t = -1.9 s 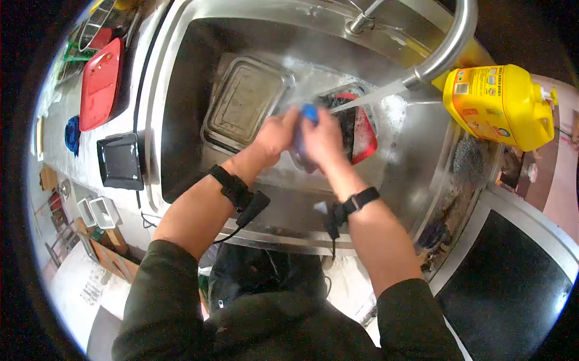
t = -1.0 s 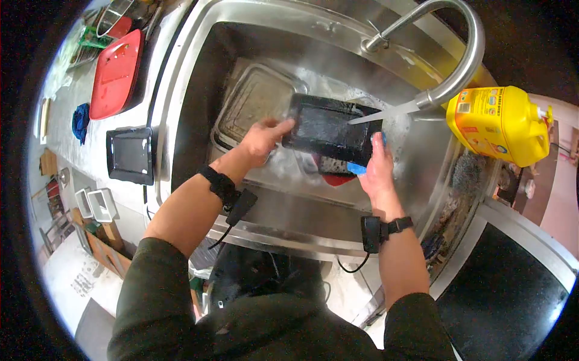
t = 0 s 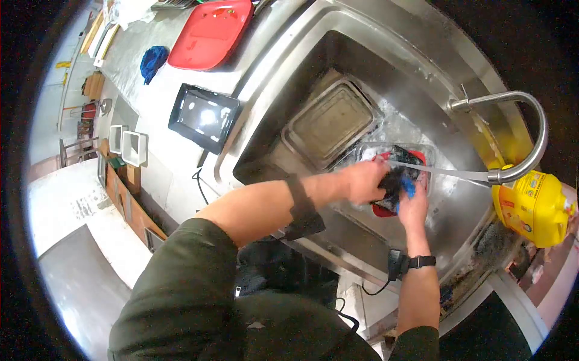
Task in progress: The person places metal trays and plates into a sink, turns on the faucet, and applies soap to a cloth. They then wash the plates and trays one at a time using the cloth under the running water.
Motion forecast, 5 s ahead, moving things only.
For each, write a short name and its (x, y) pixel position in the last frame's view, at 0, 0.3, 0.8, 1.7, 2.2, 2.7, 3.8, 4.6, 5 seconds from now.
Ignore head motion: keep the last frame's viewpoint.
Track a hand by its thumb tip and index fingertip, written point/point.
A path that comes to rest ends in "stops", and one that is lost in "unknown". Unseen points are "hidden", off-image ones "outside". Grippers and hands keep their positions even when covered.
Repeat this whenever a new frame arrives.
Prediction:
blue dish cloth: (407, 186) (399, 224) (387, 215) (394, 210) (397, 215) (407, 216) (402, 175) (390, 173) (382, 161)
black rectangular tray: (393, 180) (396, 183) (371, 189) (250, 117) (207, 109) (198, 109) stops
black rectangular tray: (408, 190) (408, 190) (408, 190) (408, 190) (408, 190) (408, 190) (398, 184) (398, 173) (399, 162)
left hand: (383, 192)/(386, 178) (368, 211)/(389, 205) (360, 171)/(352, 162) (219, 121)/(220, 132) (181, 120)/(186, 132) (306, 168)/(295, 167) (378, 199)/(370, 201) (381, 162)/(377, 163) (382, 150)/(376, 158)
right hand: (403, 187)/(412, 182) (418, 187)/(409, 180) (385, 195)/(383, 193) (391, 195)/(399, 199) (395, 199)/(404, 198) (409, 200)/(407, 205) (402, 184)/(409, 172) (395, 181)/(400, 167) (378, 170)/(387, 163)

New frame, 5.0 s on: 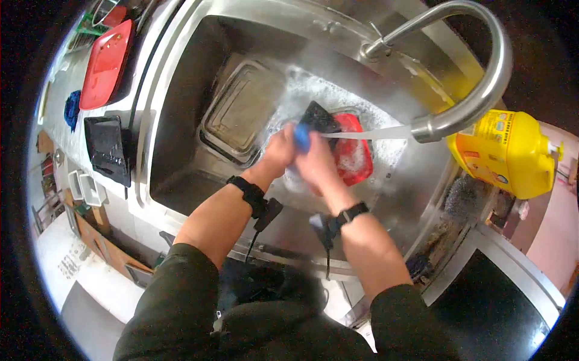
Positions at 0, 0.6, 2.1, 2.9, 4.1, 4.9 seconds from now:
blue dish cloth: (301, 137) (317, 128) (330, 113) (336, 126) (323, 145) (308, 136)
black rectangular tray: (313, 135) (311, 143) (307, 155) (305, 146) (274, 129) (285, 142)
left hand: (296, 126)/(296, 136) (307, 130)/(302, 133) (299, 165)/(295, 153) (294, 160)/(289, 148) (271, 130)/(278, 124) (283, 139)/(281, 135)
right hand: (298, 149)/(309, 138) (315, 135)/(323, 125) (330, 123)/(334, 108) (333, 128)/(346, 117) (312, 154)/(324, 134) (305, 143)/(318, 133)

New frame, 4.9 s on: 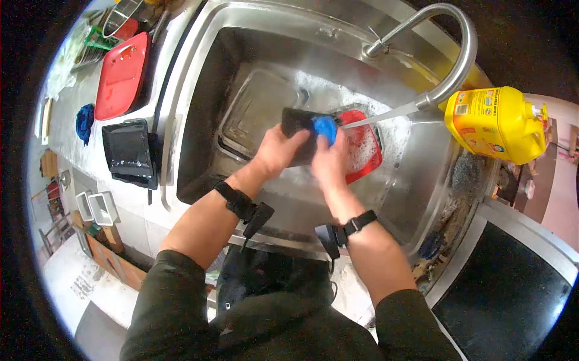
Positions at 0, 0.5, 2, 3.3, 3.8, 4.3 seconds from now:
blue dish cloth: (325, 129) (333, 149) (353, 156) (358, 148) (342, 146) (350, 149)
black rectangular tray: (306, 135) (304, 136) (126, 148) (127, 156) stops
left hand: (304, 132)/(301, 130) (310, 136)/(304, 138) (153, 138)/(138, 113) (217, 135)/(207, 121) (328, 162)/(318, 165) (321, 149)/(315, 157)
right hand: (323, 135)/(333, 126) (332, 151)/(333, 135) (351, 151)/(356, 144) (355, 140)/(359, 131) (345, 159)/(348, 136) (401, 88)/(408, 77)

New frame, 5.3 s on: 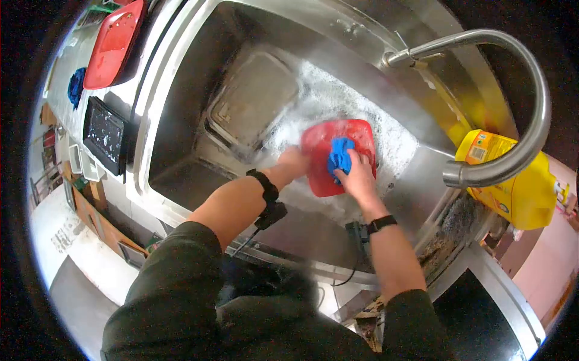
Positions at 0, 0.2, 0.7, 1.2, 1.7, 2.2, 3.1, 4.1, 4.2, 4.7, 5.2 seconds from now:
blue dish cloth: (340, 157) (341, 154) (324, 150) (305, 140) (322, 115) (350, 138) hidden (336, 169) (326, 165) (367, 188) (355, 186)
red square plate with black underside: (337, 157) (338, 157) (337, 159) (341, 153) (337, 145) (331, 154) (331, 152) (329, 134) (325, 136) (300, 139) (316, 146)
left hand: (311, 157)/(302, 167) (310, 156)/(301, 156) (306, 149)/(301, 148) (293, 124)/(307, 133) (299, 126)/(309, 131) (298, 149)/(300, 139) (294, 144)/(291, 136) (324, 157)/(318, 145) (322, 150)/(314, 142) (279, 124)/(284, 132) (306, 141)/(300, 143)
right hand: (342, 168)/(353, 150) (347, 158)/(357, 146) (336, 151)/(340, 138) (311, 157)/(313, 142) (322, 128)/(334, 114) (350, 139)/(361, 130) (381, 155)/(368, 145) (342, 166)/(340, 166) (326, 167)/(330, 167) (358, 188)/(374, 190) (348, 194)/(364, 183)

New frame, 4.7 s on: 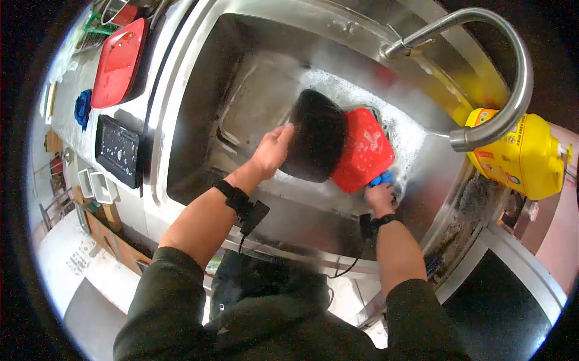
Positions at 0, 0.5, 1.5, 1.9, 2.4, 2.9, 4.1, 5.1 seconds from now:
blue dish cloth: (381, 180) (370, 178) (353, 185) (345, 189) (345, 189) hidden (366, 157) (357, 159)
black rectangular tray: (119, 150) (119, 150) (119, 150) (119, 150) (95, 146) stops
red square plate with black underside: (313, 135) (330, 140) (314, 147) (360, 145) (308, 113) (275, 133) (132, 123) (132, 123)
red square plate with food stains: (119, 63) (119, 63) (119, 63) (119, 63) (119, 63) (120, 65) (197, 84) (268, 104)
left hand: (291, 124)/(296, 133) (319, 138)/(313, 141) (298, 198)/(303, 186) (164, 148)/(165, 125) (122, 163)/(122, 155) (116, 93)/(127, 100) (142, 114)/(150, 102) (293, 133)/(286, 130)
right hand: (373, 181)/(388, 182) (364, 186)/(378, 174) (370, 164)/(357, 149) (377, 180)/(380, 163) (352, 154)/(356, 130) (312, 172)/(320, 151) (349, 170)/(362, 149) (360, 166)/(363, 149)

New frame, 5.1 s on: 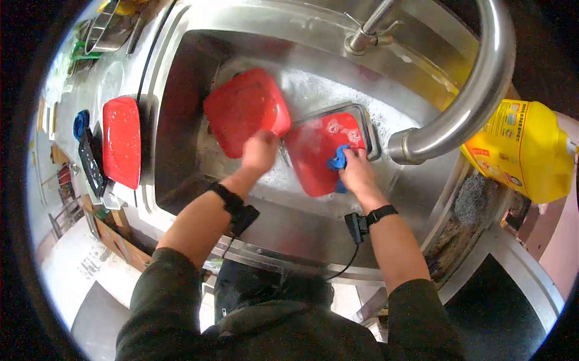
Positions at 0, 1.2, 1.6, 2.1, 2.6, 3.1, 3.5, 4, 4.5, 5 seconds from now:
blue dish cloth: (341, 161) (313, 145) (338, 98) (357, 128) (332, 160) (390, 204) (390, 165) (390, 44) (386, 52) (383, 59)
red square plate with black underside: (324, 153) (339, 142) (336, 140) (325, 148) (313, 157) (327, 180) (281, 173) (280, 156) (295, 153) (302, 149)
left hand: (272, 138)/(267, 135) (304, 128)/(314, 134) (307, 137)/(311, 132) (308, 145)/(315, 135) (314, 144)/(313, 146) (294, 166)/(296, 145) (274, 163)/(283, 151) (275, 154)/(281, 146) (287, 151)/(293, 143) (296, 146)/(301, 140)
right hand: (345, 168)/(348, 149) (320, 159)/(321, 143) (335, 112)/(344, 107) (351, 135)/(359, 134) (323, 180)/(331, 161) (384, 193)/(378, 175) (394, 153)/(401, 165) (406, 27)/(407, 22) (402, 35)/(402, 30) (400, 43)/(402, 38)

